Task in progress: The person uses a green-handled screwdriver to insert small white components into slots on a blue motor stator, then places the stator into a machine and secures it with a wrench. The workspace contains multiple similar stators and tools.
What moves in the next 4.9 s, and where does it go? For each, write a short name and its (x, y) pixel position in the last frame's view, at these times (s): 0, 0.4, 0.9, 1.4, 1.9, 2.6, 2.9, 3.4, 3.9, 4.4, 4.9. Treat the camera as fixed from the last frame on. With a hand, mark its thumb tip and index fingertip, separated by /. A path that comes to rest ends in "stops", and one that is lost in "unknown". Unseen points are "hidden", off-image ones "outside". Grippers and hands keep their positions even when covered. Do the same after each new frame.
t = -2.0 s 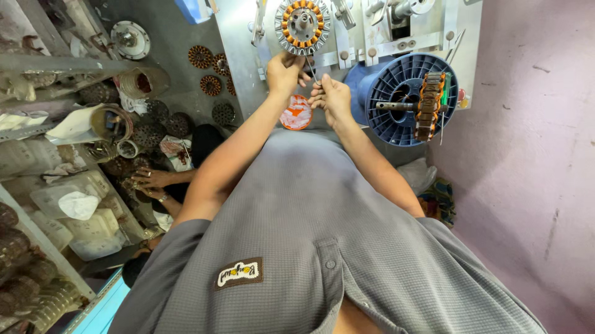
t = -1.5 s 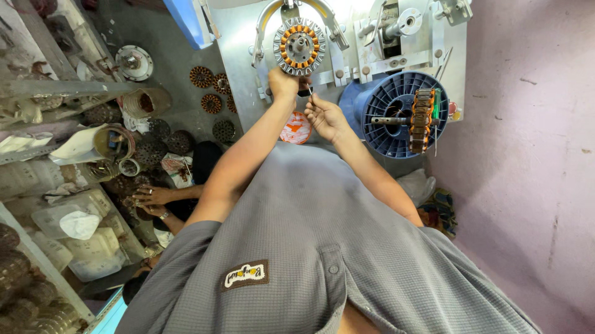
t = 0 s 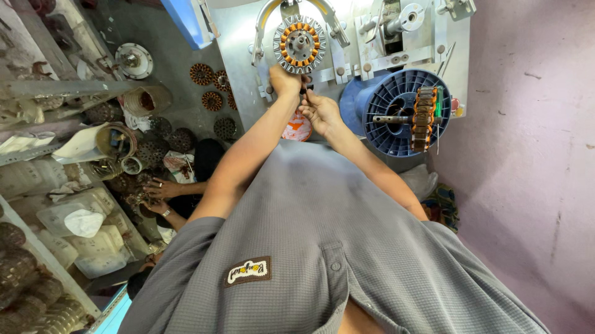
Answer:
thin metal hex wrench: (306, 94) (315, 92) (321, 108) (320, 108) (321, 107) (321, 104) (317, 98) stops
left hand: (298, 53)/(308, 55) (308, 54)/(309, 51) (322, 59)/(265, 16) (318, 63)/(264, 22) (282, 143)/(278, 132) (277, 142)/(268, 130) (275, 142)/(266, 132) (310, 77)/(291, 34) (327, 49)/outside stops
right hand: (301, 76)/(296, 85) (305, 80)/(307, 88) (326, 109)/(327, 115) (323, 108)/(330, 112) (321, 115)/(331, 115) (321, 112)/(333, 101) (314, 100)/(323, 91) (307, 46)/(313, 36) (288, 19)/(293, 4) (286, 25)/(294, 8) (292, 24)/(296, 13)

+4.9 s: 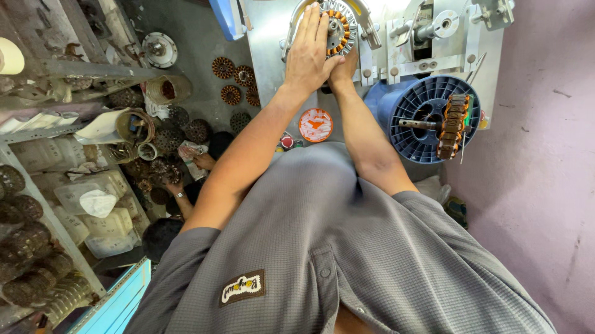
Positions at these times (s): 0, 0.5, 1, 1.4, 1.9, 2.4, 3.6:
left hand: (358, 51)/outside (319, 14)/outside outside (326, 115)/(326, 109) (300, 139)/(292, 124) (301, 142)/(288, 128) (293, 132)/(287, 126)
right hand: (323, 22)/(328, 12) (315, 64)/(332, 38) (320, 94)/(321, 86) (324, 46)/(312, 40) (333, 95)/(326, 86) (338, 96)/(331, 88) (340, 113)/(333, 112)

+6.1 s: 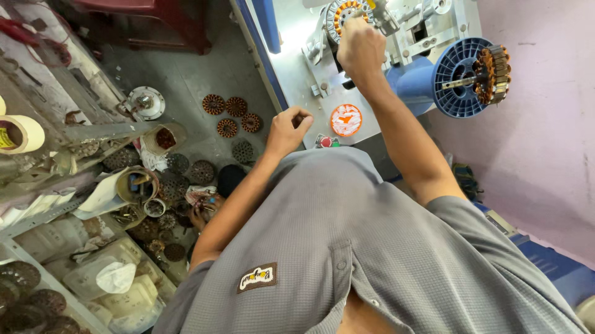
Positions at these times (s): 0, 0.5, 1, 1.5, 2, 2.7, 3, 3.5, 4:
thin metal hex wrench: (365, 91) (365, 91) (365, 91) (365, 91) (365, 91) (364, 90) (362, 94) (375, 70) (368, 66)
left hand: (313, 116)/(311, 115) (292, 116)/(290, 114) (304, 135)/(301, 126) outside outside (362, 143)/(364, 131) (353, 87)/(348, 82) (339, 34)/(340, 33) (331, 37)/(332, 37)
right hand: (343, 13)/(345, 18) (343, 18)/(346, 22) outside/(377, 8) (378, 3)/(377, 4) (355, 14)/(358, 19) (358, 98)/(365, 91) (351, 98)/(359, 98) (349, 70)/(354, 58) (346, 68)/(348, 63)

